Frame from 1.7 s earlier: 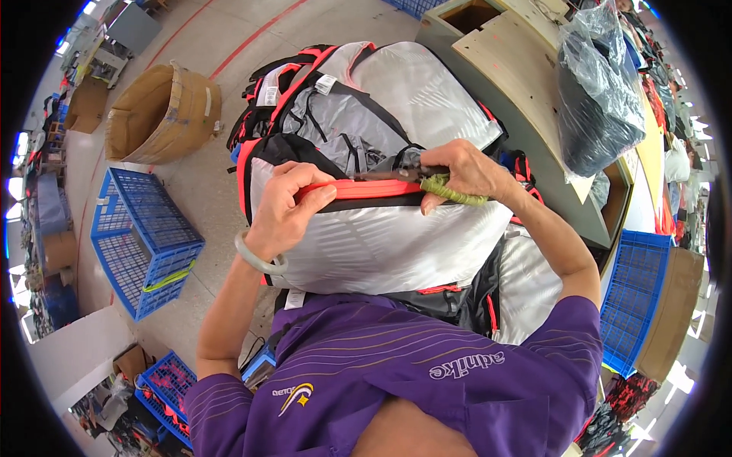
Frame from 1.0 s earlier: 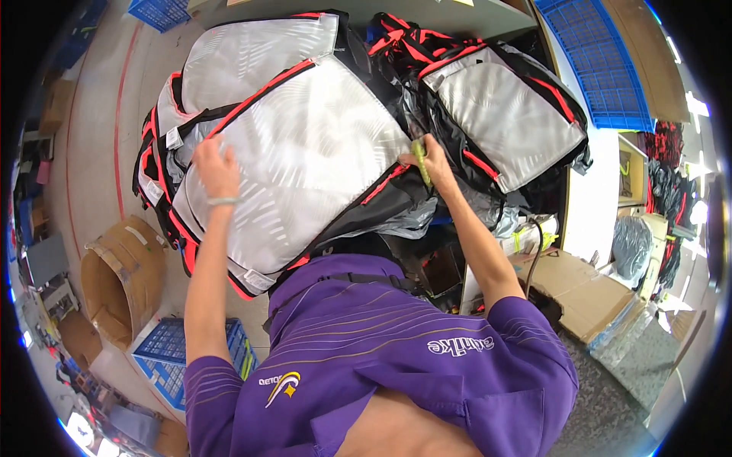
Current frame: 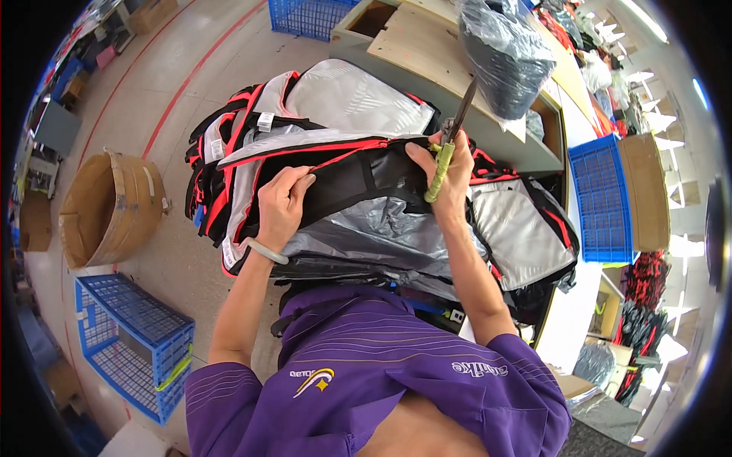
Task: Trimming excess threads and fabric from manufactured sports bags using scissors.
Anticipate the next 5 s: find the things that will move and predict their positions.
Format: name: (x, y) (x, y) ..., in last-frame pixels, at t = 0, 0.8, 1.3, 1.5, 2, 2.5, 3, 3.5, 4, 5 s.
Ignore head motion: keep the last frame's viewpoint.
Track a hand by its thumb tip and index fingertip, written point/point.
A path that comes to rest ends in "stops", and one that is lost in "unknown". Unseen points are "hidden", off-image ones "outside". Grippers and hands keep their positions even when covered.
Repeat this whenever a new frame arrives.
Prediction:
scissors with green-wrapped handle: (448, 143) (413, 122) (379, 145) (366, 148) (376, 160) (371, 161) (384, 155) (461, 174) (389, 156) (415, 151)
silver and black sports bag with red trim: (349, 200) (331, 188) (312, 199) (308, 204) (305, 206) (306, 206) (316, 205) (344, 189) (377, 188) (370, 176)
left hand: (313, 178)/(311, 168) (315, 174)/(307, 172) (313, 198)/(302, 196) (308, 200)/(298, 201) (309, 199)/(297, 203) (312, 198)/(301, 199) (312, 221)/(294, 213) (352, 216)/(338, 197) (351, 181)/(341, 176) (354, 159)/(327, 165)
right hand: (409, 147)/(437, 143) (425, 140)/(431, 101) (400, 169)/(390, 128) (387, 171)/(379, 129) (390, 183)/(392, 149) (389, 185)/(387, 148) (392, 183)/(398, 155) (433, 202)/(428, 173) (380, 181)/(390, 162) (420, 179)/(425, 141)

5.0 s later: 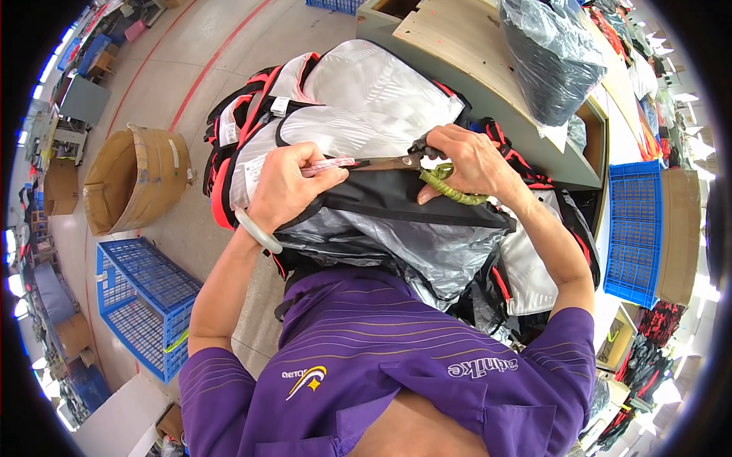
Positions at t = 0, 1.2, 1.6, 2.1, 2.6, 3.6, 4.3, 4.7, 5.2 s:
scissors with green-wrapped handle: (421, 165) (505, 156) (587, 183) (560, 375) (288, 427) (254, 397) (189, 328) (191, 327) (194, 343)
silver and black sports bag with red trim: (360, 194) (371, 198) (406, 161) (571, 220) hidden hidden hidden hidden hidden
left hand: (343, 174)/(313, 179) (330, 210)/(319, 153) (366, 64)/(379, 46) (510, 192)/(543, 178) (460, 282)/(483, 285) (422, 301)/(435, 309) (331, 318)/(338, 325) (301, 321)/(305, 327) (274, 335)/(273, 336)
right hand: (421, 198)/(435, 153) (481, 167)/(503, 173) (574, 174)/(575, 170) (555, 373)/(553, 375) (296, 422)/(287, 420) (255, 388)/(248, 384) (194, 327)/(194, 318) (195, 324)/(195, 316) (198, 338)/(196, 329)

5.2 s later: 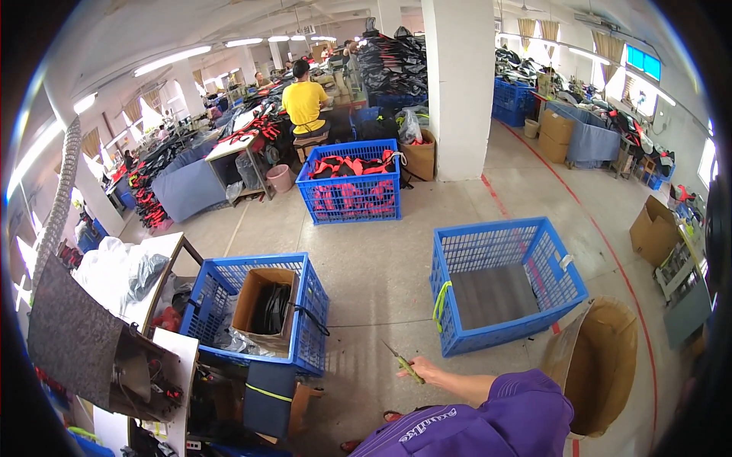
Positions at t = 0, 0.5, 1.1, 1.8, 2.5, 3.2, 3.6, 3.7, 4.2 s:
scissors with green-wrapped handle: (403, 362) (397, 374) (301, 408) outside outside hidden outside outside outside
left hand: (300, 453)/(306, 443) (287, 437)/(299, 428) outside outside outside outside unknown
right hand: (397, 376)/(407, 376) (392, 385)/(404, 381) (309, 422)/(308, 407) outside outside unknown

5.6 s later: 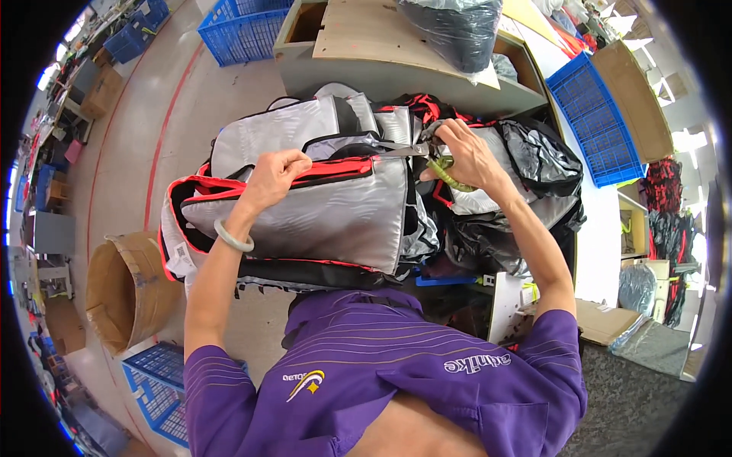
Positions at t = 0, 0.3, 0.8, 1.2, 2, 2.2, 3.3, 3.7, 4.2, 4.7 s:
scissors with green-wrapped handle: (428, 154) (414, 146) (415, 152) (396, 140) (369, 148) (372, 153) (363, 160) (440, 177) (292, 130) (322, 109)
silver and black sports bag with red trim: (307, 217) (298, 221) (297, 218) (297, 218) (288, 220) (289, 220) (293, 219) (296, 214) (293, 200) (303, 179)
left hand: (306, 162)/(306, 164) (308, 160)/(305, 166) (311, 163)/(312, 165) (321, 164)/(319, 165) (296, 170)/(296, 169) (299, 169)/(299, 167) (294, 169)/(296, 165) (258, 172)/(257, 172) (274, 154)/(272, 146) (283, 148)/(291, 144)
right hand: (425, 175)/(440, 138) (420, 166)/(427, 126) (424, 175)/(432, 138) (389, 165)/(405, 142) (374, 173)/(386, 136) (374, 173)/(393, 146) (360, 176)/(380, 151) (421, 188)/(435, 173) (291, 147)/(298, 126) (312, 132)/(328, 104)

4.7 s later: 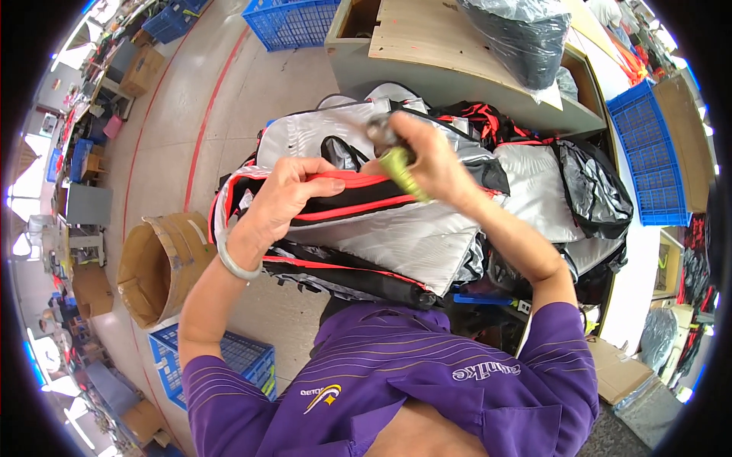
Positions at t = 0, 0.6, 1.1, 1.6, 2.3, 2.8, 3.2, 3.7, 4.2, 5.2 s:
scissors with green-wrapped handle: (387, 146) (419, 185) (412, 185) (490, 232) (379, 203) (628, 137) (666, 194) (636, 217) (602, 244) (561, 208)
silver and black sports bag with red trim: (360, 223) (375, 223) (377, 222) (378, 199) (313, 229) (358, 241) (405, 203) (411, 246) (435, 237) (431, 212)
left hand: (341, 186)/(349, 179) (341, 205)/(351, 192) (343, 200)/(352, 186) (360, 209)/(360, 197) (305, 218)/(289, 211) (368, 218)/(362, 181) (356, 110)/(337, 102) (386, 212)/(380, 198) (409, 211)/(405, 209) (430, 201)/(424, 197)
right hand: (374, 172)/(393, 140) (423, 221)/(438, 170) (412, 219)/(440, 176) (468, 232)/(485, 233) (363, 224)/(369, 202) (561, 119)/(574, 125) (615, 185)/(642, 166) (585, 217)/(607, 200) (546, 246)/(576, 239) (558, 241)/(583, 195)

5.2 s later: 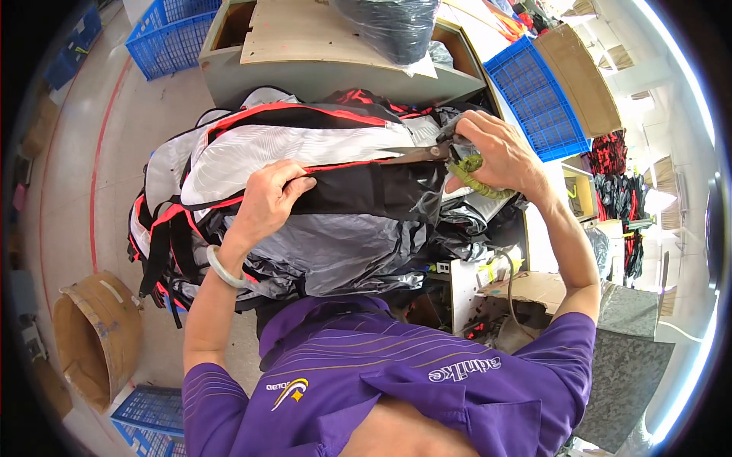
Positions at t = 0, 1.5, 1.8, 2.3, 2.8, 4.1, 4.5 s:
scissors with green-wrapped handle: (446, 154) (368, 159) (350, 203) (338, 197) (349, 184) (339, 205) (327, 205)
silver and black sports bag with red trim: (315, 194) (289, 208) (292, 209) (311, 210) (317, 202) stops
left hand: (311, 183)/(305, 181) (270, 215)/(259, 212) (321, 238)/(308, 230) (302, 234)/(291, 228) (292, 216)/(273, 215) (286, 220)/(257, 192) (282, 224)/(257, 191)
right hand: (453, 186)/(466, 137) (360, 196)/(367, 170) (348, 244)/(341, 209) (329, 231)/(333, 207) (343, 211)/(358, 180) (344, 231)/(356, 204) (335, 233)/(342, 199)

